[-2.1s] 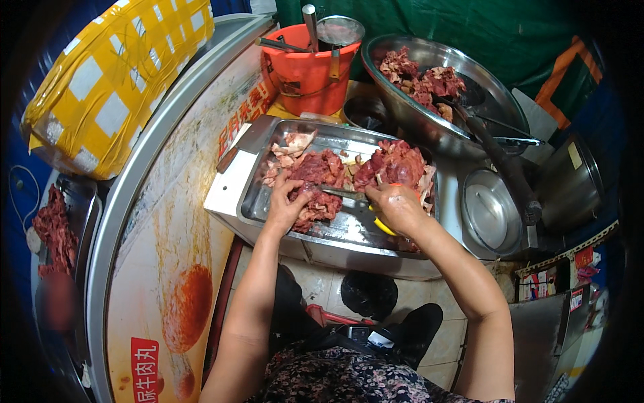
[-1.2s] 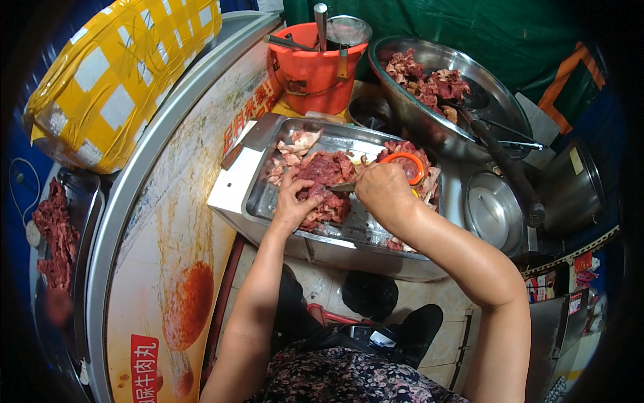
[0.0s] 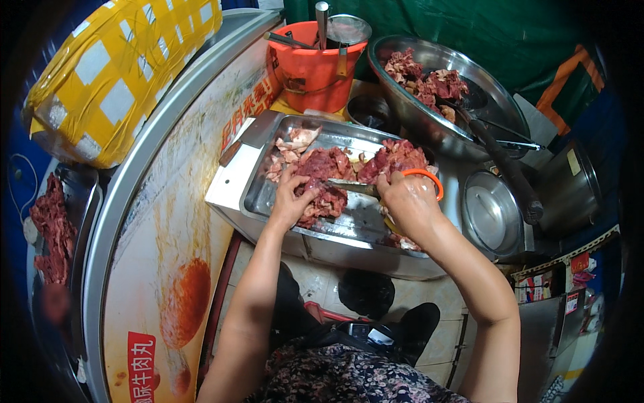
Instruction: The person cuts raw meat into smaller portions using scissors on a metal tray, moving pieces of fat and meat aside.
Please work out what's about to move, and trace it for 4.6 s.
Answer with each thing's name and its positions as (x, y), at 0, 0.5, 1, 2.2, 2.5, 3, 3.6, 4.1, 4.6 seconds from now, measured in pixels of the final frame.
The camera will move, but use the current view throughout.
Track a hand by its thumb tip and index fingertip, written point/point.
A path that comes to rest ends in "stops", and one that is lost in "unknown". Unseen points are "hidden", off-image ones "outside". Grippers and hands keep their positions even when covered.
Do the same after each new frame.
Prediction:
scissors with yellow and orange handles: (374, 189) (369, 205) (370, 239) (374, 240) (386, 244) (379, 246) (372, 260) (370, 269) (372, 259)
left hand: (315, 191)/(308, 180) (315, 184)/(306, 178) (322, 190)/(308, 176) (334, 193)/(310, 181) (336, 199)/(335, 180) (340, 213)/(330, 207) (325, 213)/(319, 223) (324, 212)/(330, 221) (328, 217)/(333, 220)
right hand: (396, 199)/(390, 186) (387, 206)/(380, 186) (385, 248)/(386, 231) (386, 250)/(389, 243) (391, 255)/(391, 247) (390, 253)/(393, 243) (365, 275)/(365, 273) (364, 283)/(376, 275) (372, 270)/(380, 262)

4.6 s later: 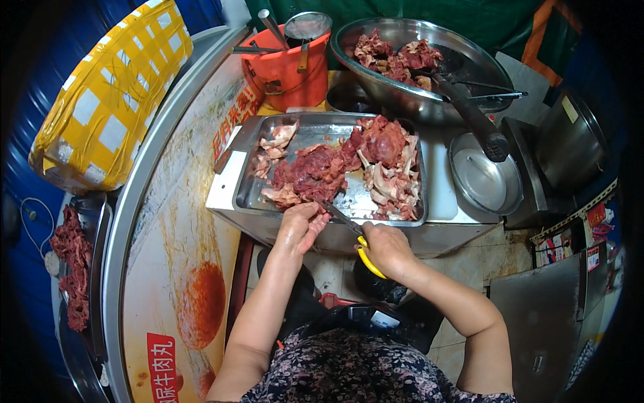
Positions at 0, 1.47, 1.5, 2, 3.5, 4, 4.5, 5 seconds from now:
right hand: (362, 246)/(370, 237) (342, 247)/(361, 244) (342, 248)/(360, 245) (344, 244)/(364, 257) (343, 244)/(356, 246) (350, 247)/(366, 242) (338, 256)/(356, 252) (337, 257)/(357, 254)

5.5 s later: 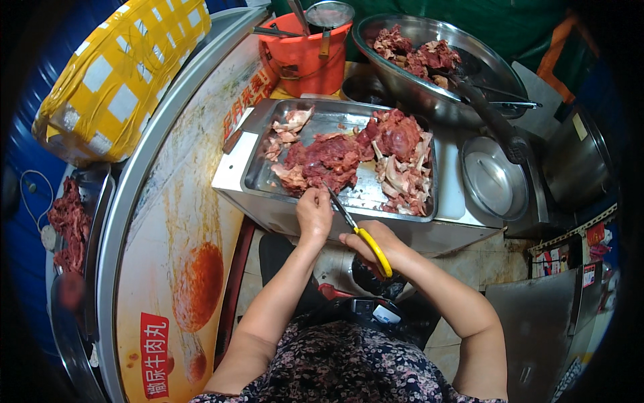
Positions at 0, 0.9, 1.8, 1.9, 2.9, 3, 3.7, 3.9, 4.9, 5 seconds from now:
scissors with yellow and orange handles: (358, 231) (358, 224) (375, 223) (385, 224) (397, 257) (394, 255) (389, 251) (391, 248) (398, 255) (401, 255)
large ragged piece of raw red meat: (320, 163) (320, 164) (323, 162) (327, 161) (324, 169) (325, 168) (333, 156) (339, 152) (325, 155) (325, 155)
left hand: (322, 186)/(326, 198) (306, 191)/(315, 193) (319, 186)/(319, 187) (337, 185)/(334, 183) (302, 192)/(307, 168) (308, 196)/(314, 164) (333, 183)/(329, 152) (337, 179)/(333, 151) (361, 136)/(360, 137) (371, 140)/(371, 140)
right hand: (339, 238)/(359, 246) (343, 225)/(358, 246) (358, 233)/(372, 246) (371, 234)/(382, 246) (385, 267)/(402, 261) (382, 265)/(399, 259) (378, 262)/(391, 250) (380, 260)/(393, 247) (390, 265)/(402, 254) (390, 266)/(403, 257)

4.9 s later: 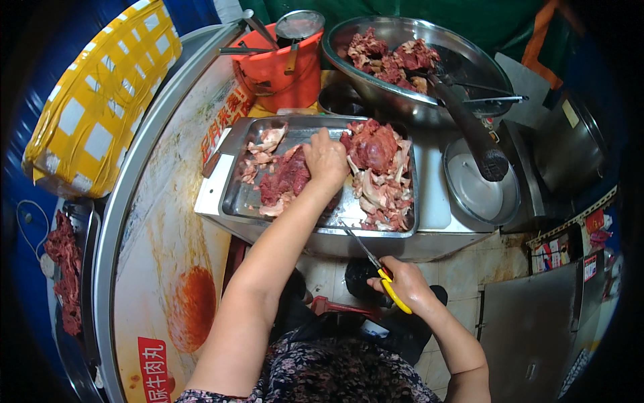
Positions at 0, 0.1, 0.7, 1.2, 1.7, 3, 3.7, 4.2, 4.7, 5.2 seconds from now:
scissors with yellow and orange handles: (380, 272) (383, 272) (382, 275) (372, 258) (362, 220) (350, 216) (350, 207) (362, 205) (351, 211) (355, 192)
large ragged piece of raw red meat: (293, 178) (293, 178) (293, 178) (309, 177) (302, 177) (297, 179) stops
left hand: (335, 151)/(335, 152) (346, 154)/(346, 154) (385, 192)/(383, 184) (307, 196)/(310, 169) (313, 190)/(303, 163) (308, 169)/(292, 157) (308, 168)/(295, 159) (302, 172)/(296, 161) stops
right hand: (371, 283)/(384, 270) (372, 284)/(386, 273) (371, 283)/(387, 272) (369, 266)/(382, 254) (370, 230)/(380, 222) (364, 223)/(366, 212) (363, 212)/(366, 208) (363, 217)/(369, 212) (365, 214)/(369, 211) (363, 194)/(370, 190)

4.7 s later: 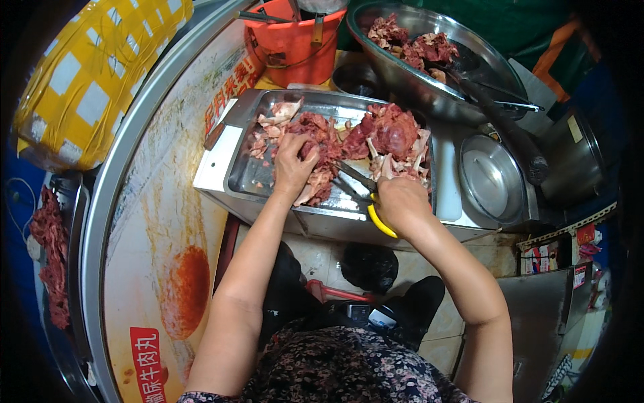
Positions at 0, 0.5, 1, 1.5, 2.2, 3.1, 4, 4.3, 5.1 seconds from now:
scissors with yellow and orange handles: (370, 196) (376, 177) (377, 176) (373, 169) (367, 172) (381, 177) (368, 194) (377, 187) (379, 187)
left hand: (316, 150)/(310, 141) (319, 150)/(314, 143) (319, 150)/(314, 143) (326, 153)/(319, 142) (333, 161)/(320, 143) (317, 156)/(311, 143) stops
right hand: (386, 201)/(388, 198) (386, 180)/(391, 177) (388, 178)/(390, 173) (387, 178)/(387, 173) (377, 179)/(377, 177) (388, 180)/(391, 176) (377, 196)/(381, 198) (381, 200)/(386, 201) (386, 198)/(391, 199)

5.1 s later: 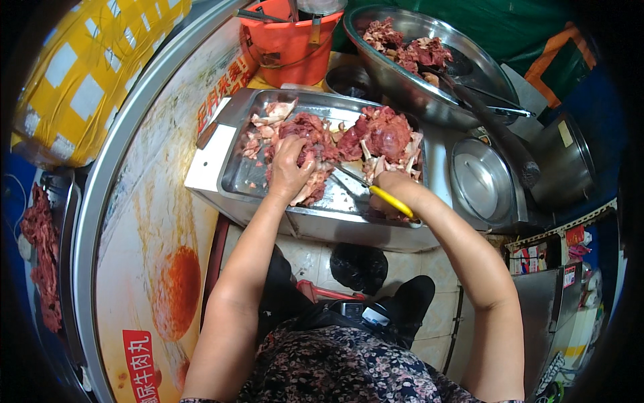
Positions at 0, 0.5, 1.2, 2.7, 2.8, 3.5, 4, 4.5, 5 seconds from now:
scissors with yellow and orange handles: (371, 188) (359, 169) (370, 167) (361, 203) (360, 203) (357, 199) (371, 191) (389, 200) (400, 199)
large ragged piece of raw red meat: (307, 154) (307, 154) (305, 155) (308, 155) (309, 155) (304, 154) (315, 174) (325, 171) (345, 165)
left hand: (310, 156)/(306, 141) (313, 159)/(310, 142) (308, 156)/(305, 141) (301, 154)/(303, 140) (301, 154)/(303, 141) (291, 153)/(294, 141) (300, 173)/(299, 163) (314, 181)/(308, 174) (336, 172)/(335, 154)
right hand: (378, 199)/(384, 200) (367, 177)/(372, 173) (375, 187)/(381, 181) (375, 205)/(377, 203) (375, 205)/(376, 203) (370, 202)/(370, 198) (389, 203)/(384, 176) (404, 212)/(401, 185) (410, 207)/(410, 188)

